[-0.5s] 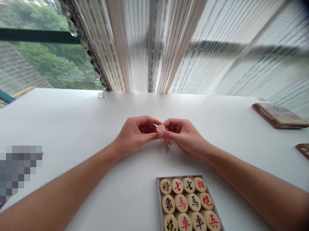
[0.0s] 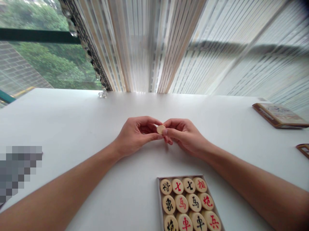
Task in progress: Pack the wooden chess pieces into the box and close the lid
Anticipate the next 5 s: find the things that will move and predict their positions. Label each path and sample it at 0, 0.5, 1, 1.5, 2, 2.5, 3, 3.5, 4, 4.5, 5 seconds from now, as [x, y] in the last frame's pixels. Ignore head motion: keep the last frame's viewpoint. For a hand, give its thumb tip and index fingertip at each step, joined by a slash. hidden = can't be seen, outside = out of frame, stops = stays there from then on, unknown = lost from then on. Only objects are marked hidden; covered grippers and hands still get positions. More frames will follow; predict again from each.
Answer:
round wooden chess piece with red character: [161, 130] [161, 128] [159, 127] [163, 132] [169, 133] [216, 177] outside outside outside [201, 200] [201, 200]
left hand: [168, 139]/[165, 128] [166, 135]/[164, 125] [161, 130]/[157, 127] [161, 133]/[162, 133] [163, 137]/[167, 133] [162, 137]/[169, 131] [162, 136]/[168, 131] [162, 137]/[168, 130] [162, 136]/[168, 130] [162, 134]/[167, 129] [174, 151]/[177, 146]
right hand: [158, 133]/[160, 134] [160, 134]/[161, 132] [157, 136]/[158, 126] [158, 143]/[161, 132] [167, 144]/[168, 137] [214, 185]/[214, 177] outside outside outside outside/[222, 204] outside/[183, 173]

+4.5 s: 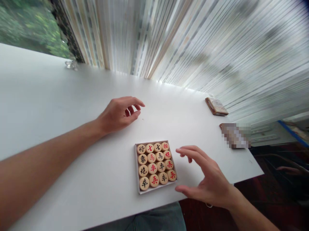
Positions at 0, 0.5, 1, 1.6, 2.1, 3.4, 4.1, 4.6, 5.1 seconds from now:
square box tray of chess pieces: [156, 164] [155, 164] [154, 157] [154, 147] [158, 149] [163, 165] stops
printed box lid with brown edges: [234, 136] [234, 136] [234, 136] [234, 136] [234, 136] [215, 120] [175, 117] [157, 129] [155, 141]
left hand: [139, 112]/[144, 108] [149, 123]/[151, 120] [146, 150]/[147, 122] [140, 168]/[146, 126] [137, 170]/[146, 124] [139, 119]/[137, 107] [156, 131]/[145, 104] [144, 143]/[139, 119] [140, 158]/[137, 133]
right hand: [175, 184]/[175, 153] [164, 186]/[154, 141] [159, 178]/[151, 133] [155, 166]/[151, 124] [161, 169]/[158, 123] [230, 121]/[221, 121] [194, 116]/[187, 107] [168, 129]/[159, 121] [167, 138]/[157, 129]

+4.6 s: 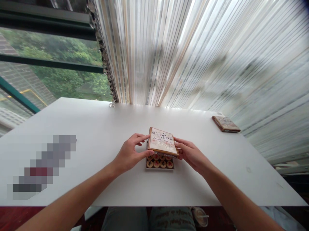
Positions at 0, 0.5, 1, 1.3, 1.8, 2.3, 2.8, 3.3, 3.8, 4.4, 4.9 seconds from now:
printed box lid with brown edges: [162, 142] [162, 151] [160, 154] [160, 154] [161, 156] [162, 154] [163, 153] [173, 136] [155, 137] [155, 133] [153, 129]
left hand: [154, 151]/[151, 135] [151, 162]/[150, 145] [150, 167]/[148, 150] [152, 160]/[150, 144] [159, 153]/[158, 141] [158, 153]/[158, 141] [160, 141]/[153, 132] [170, 126]/[167, 122] [154, 122]/[151, 126] [154, 125]/[149, 122] [153, 124]/[146, 119]
right hand: [172, 143]/[167, 137] [171, 150]/[166, 144] [172, 153]/[168, 143] [172, 153]/[171, 141] [158, 172]/[158, 142] [162, 172]/[156, 140] [166, 169]/[160, 139] [175, 122]/[171, 124] [155, 124]/[155, 125] [156, 125]/[159, 121] [154, 127]/[159, 119]

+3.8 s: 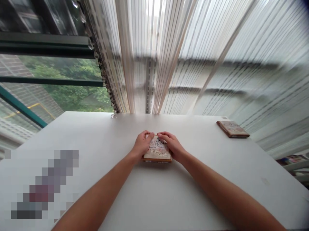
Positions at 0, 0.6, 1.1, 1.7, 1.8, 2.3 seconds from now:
printed box lid with brown edges: [157, 149] [158, 145] [155, 140] [155, 142] [155, 142] [158, 143]
left hand: [156, 132]/[153, 136] [156, 135]/[151, 132] [155, 135]/[148, 129] [157, 137]/[149, 131] [157, 137]/[149, 132] [159, 138]/[151, 132]
right hand: [157, 135]/[158, 135] [158, 135]/[161, 130] stops

